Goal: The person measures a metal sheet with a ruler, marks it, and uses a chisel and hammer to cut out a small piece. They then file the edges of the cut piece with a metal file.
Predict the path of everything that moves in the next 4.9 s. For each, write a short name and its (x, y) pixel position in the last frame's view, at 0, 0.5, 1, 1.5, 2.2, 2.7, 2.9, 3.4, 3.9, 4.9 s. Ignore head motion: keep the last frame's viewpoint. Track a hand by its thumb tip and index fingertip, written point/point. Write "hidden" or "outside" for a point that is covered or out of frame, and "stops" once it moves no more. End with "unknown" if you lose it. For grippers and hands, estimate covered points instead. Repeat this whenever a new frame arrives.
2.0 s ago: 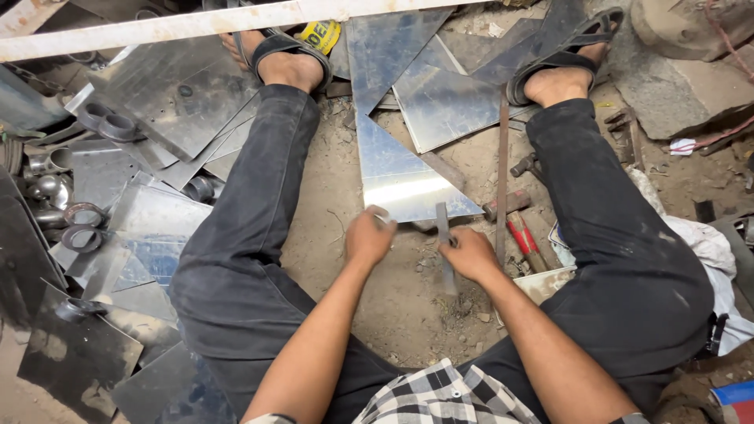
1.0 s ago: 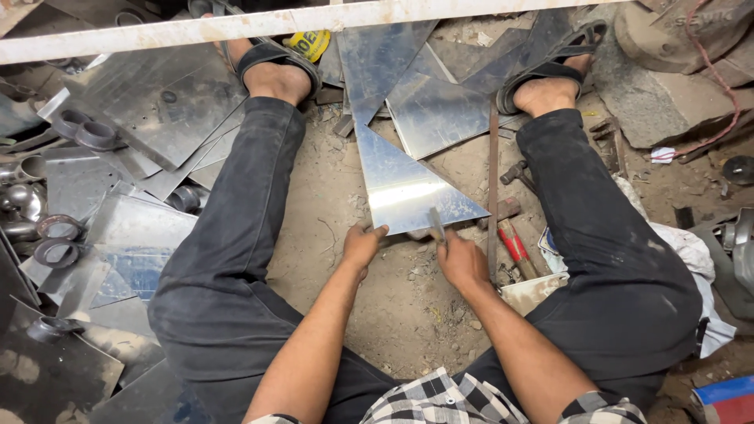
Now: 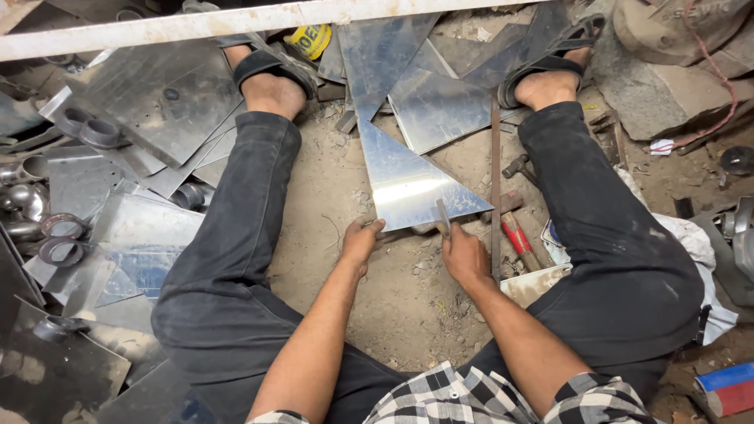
flat metal file: (449, 230) (449, 237) (439, 272) (436, 300) stops
left hand: (381, 221)/(378, 216) (384, 228)/(384, 228) (386, 233)/(387, 239) (385, 236)/(380, 238) (387, 236)/(381, 236) (387, 234)/(372, 205) (384, 237)/(370, 205) (378, 240)/(366, 211) (375, 231)/(367, 214) (383, 236)/(377, 228)
right hand: (446, 241)/(451, 238) (444, 244)/(451, 241) (434, 270)/(436, 271) (431, 304)/(432, 294) (434, 302)/(436, 295) (433, 299)/(432, 290) stops

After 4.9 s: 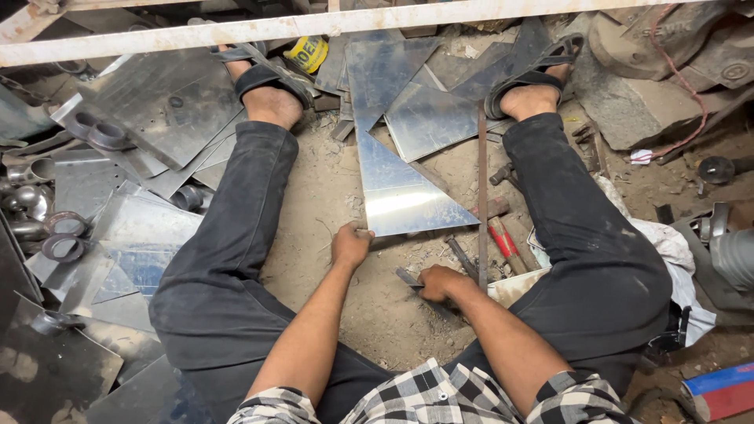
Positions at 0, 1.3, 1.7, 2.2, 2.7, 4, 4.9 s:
rusty white rectangular plate: (517, 290) (517, 290) (517, 290) (517, 290) (517, 290) (652, 198) (407, 209)
left hand: (372, 233)/(367, 226) (434, 385)/(431, 379) (431, 389)/(441, 377) (445, 383)/(431, 389) (448, 376)/(434, 388) (390, 233)/(392, 240) (374, 227)/(368, 222)
right hand: (424, 295)/(424, 288) (421, 291)/(422, 281) (437, 239)/(436, 222) outside/(744, 272) (602, 289)/(594, 285) (643, 213)/(649, 204) (447, 218)/(452, 207)

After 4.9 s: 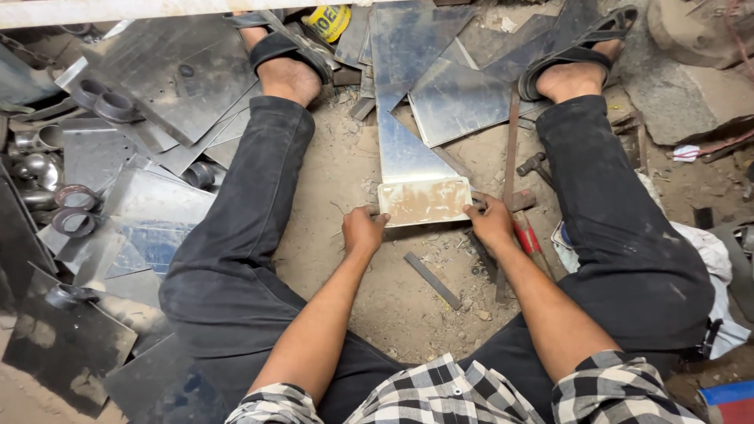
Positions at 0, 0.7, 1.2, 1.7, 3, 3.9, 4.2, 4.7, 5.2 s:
right hand: (466, 208)/(472, 196) (461, 215)/(471, 193) (460, 217)/(469, 189) (458, 221)/(473, 184) (459, 221)/(472, 188) (462, 226)/(471, 187) stops

